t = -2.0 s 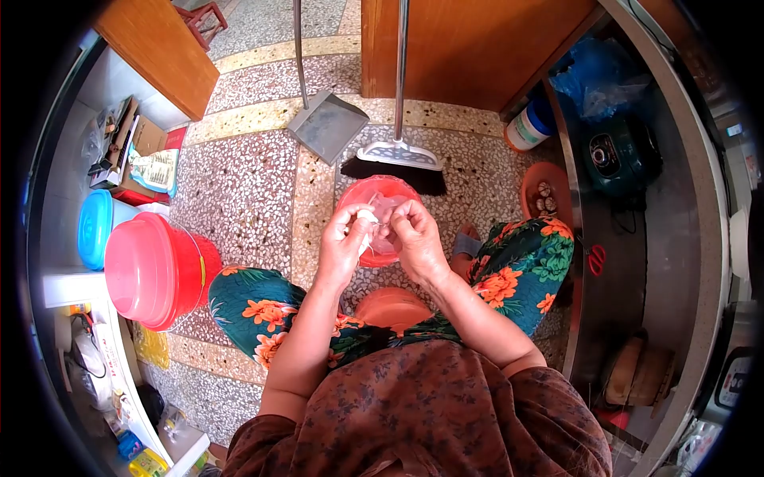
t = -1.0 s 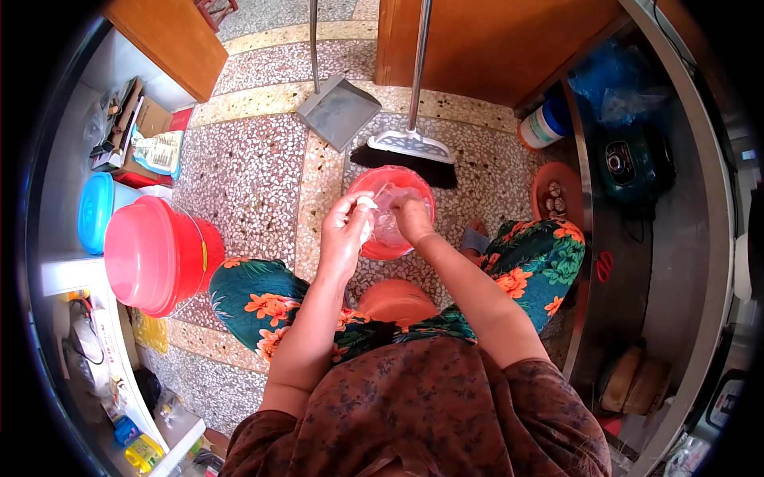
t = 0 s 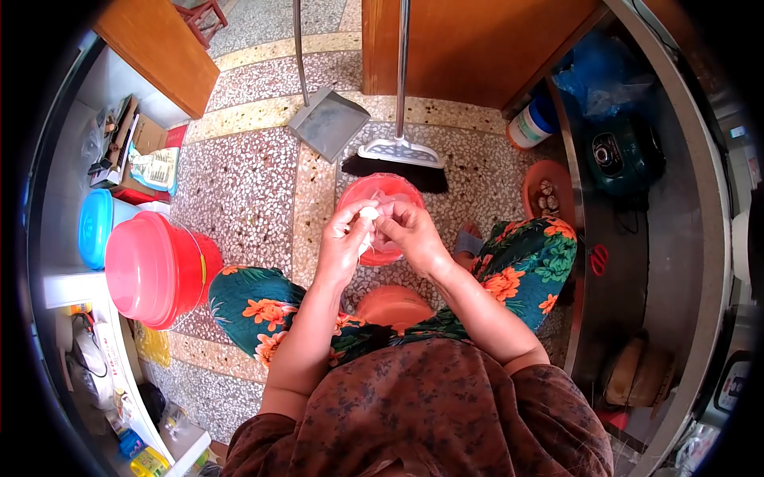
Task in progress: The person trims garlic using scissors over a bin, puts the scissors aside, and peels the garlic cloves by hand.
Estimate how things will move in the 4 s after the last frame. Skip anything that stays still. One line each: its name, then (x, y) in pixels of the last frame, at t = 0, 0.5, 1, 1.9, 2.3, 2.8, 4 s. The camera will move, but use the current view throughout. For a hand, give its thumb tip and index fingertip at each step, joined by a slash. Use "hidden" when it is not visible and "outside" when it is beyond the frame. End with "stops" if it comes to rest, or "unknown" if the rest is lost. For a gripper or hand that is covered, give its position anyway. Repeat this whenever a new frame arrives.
handful of garlic cloves: (368, 219) (367, 220) (358, 226) (341, 220) (359, 216) (368, 222) (358, 222)
left hand: (370, 217)/(374, 204) (368, 218)/(374, 208) (356, 211)/(368, 205) (339, 207)/(346, 197) (364, 217)/(365, 203) (371, 227)/(374, 209) (355, 213)/(360, 203)
right hand: (378, 217)/(373, 221) (380, 215)/(377, 222) (388, 211)/(387, 216) (379, 214)/(381, 211) (374, 208)/(375, 209) (384, 216)/(388, 216) (386, 205)/(382, 213)

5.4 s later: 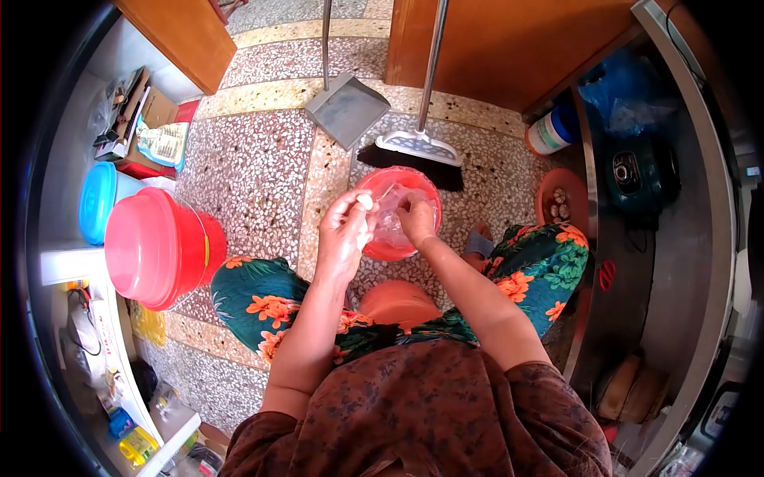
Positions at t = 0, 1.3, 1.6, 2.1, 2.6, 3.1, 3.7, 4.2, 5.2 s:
handful of garlic cloves: (363, 212) (385, 208) stops
left hand: (363, 202)/(368, 194) (389, 208)/(391, 193) (389, 213)/(388, 201) (392, 217)/(392, 208) (392, 218)/(391, 209) (394, 217)/(393, 210) (389, 215)/(387, 206) stops

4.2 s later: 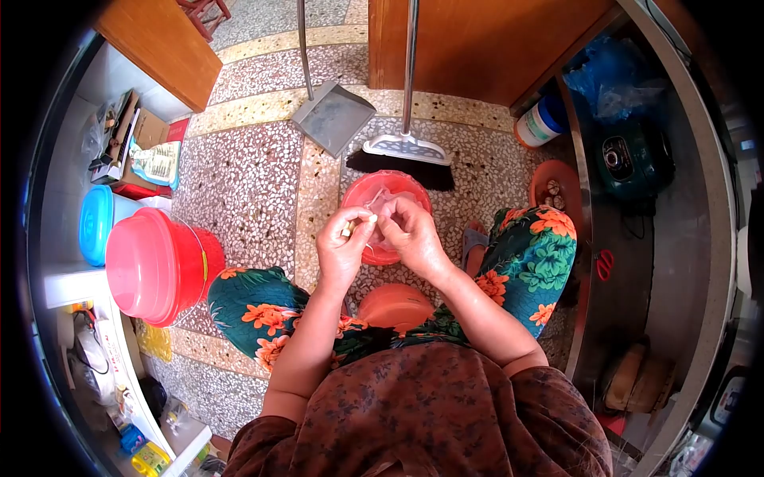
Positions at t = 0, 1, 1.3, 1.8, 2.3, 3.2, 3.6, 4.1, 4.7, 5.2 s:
handful of garlic cloves: (368, 221) (367, 221) (368, 220) (366, 219) (366, 220) (362, 221) (359, 225) (361, 226) (354, 226) (342, 229)
left hand: (371, 223)/(369, 214) (371, 223)/(369, 212) (371, 222)/(369, 213) (370, 220)/(367, 212) (371, 221)/(367, 212) (358, 215)/(361, 208) (351, 213)/(357, 208) (354, 213)/(360, 208) (345, 213)/(352, 204) (336, 215)/(340, 209)
right hand: (380, 220)/(384, 222) (382, 219)/(386, 222) (378, 221)/(386, 218) (379, 216)/(382, 222) (376, 222)/(382, 222) (375, 216)/(375, 220) (378, 214)/(378, 217) (385, 207)/(386, 210) stops

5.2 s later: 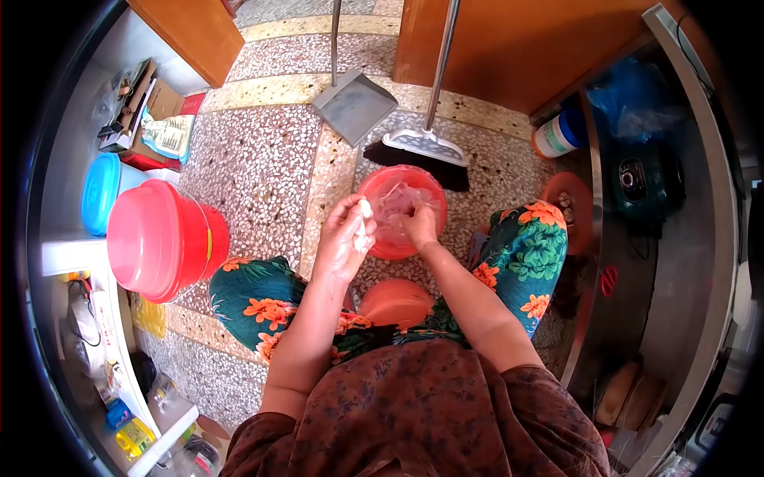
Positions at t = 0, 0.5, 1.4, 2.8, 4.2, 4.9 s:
handful of garlic cloves: (363, 221) (362, 220) (385, 225) (400, 213) (402, 212) (363, 212)
left hand: (358, 206)/(362, 200) (357, 206)/(360, 198) (373, 199)/(390, 197) (405, 219)/(405, 204) (404, 220)/(405, 204) (383, 202)/(381, 193)
right hand: (399, 214)/(405, 208) (403, 218)/(402, 208) (400, 235)/(403, 217) (415, 213)/(417, 218) (415, 214)/(416, 215) (403, 205)/(402, 212)

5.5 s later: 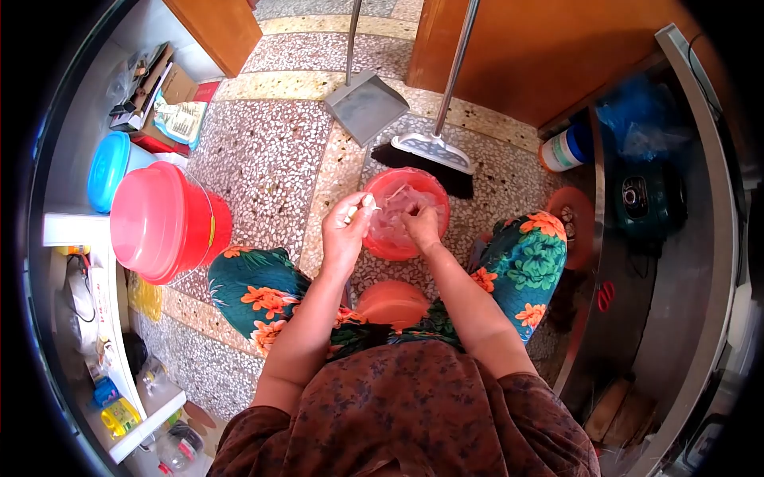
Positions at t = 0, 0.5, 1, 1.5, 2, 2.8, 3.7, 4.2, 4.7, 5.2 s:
handful of garlic cloves: (362, 209) (368, 206) (378, 211) (391, 213) (397, 218) (395, 216) (384, 210) (368, 205) stops
left hand: (371, 204)/(370, 196) (378, 203)/(378, 195) (384, 212)/(389, 200) (393, 212)/(396, 200) (393, 220)/(396, 210) (398, 225)/(397, 207) (382, 206)/(389, 198) (363, 196)/(371, 189) stops

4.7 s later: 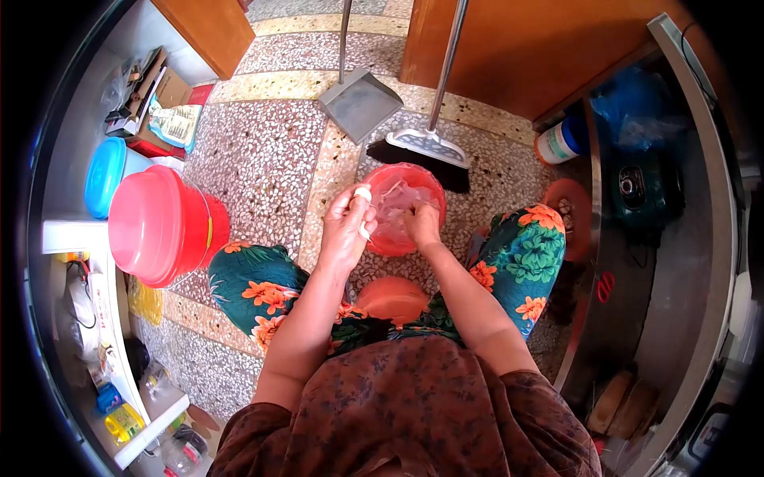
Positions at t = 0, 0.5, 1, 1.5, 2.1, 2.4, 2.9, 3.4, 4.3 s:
handful of garlic cloves: (363, 203) (363, 202) (365, 203) (377, 206) (392, 209) stops
left hand: (361, 195)/(368, 187) (361, 196)/(367, 188) (363, 196)/(369, 188) (387, 208)/(392, 195) (399, 215)/(402, 198) stops
right hand: (408, 210)/(410, 210) (408, 209)/(406, 210) (408, 207)/(408, 208) (398, 201)/(395, 201) (406, 209)/(408, 208) stops

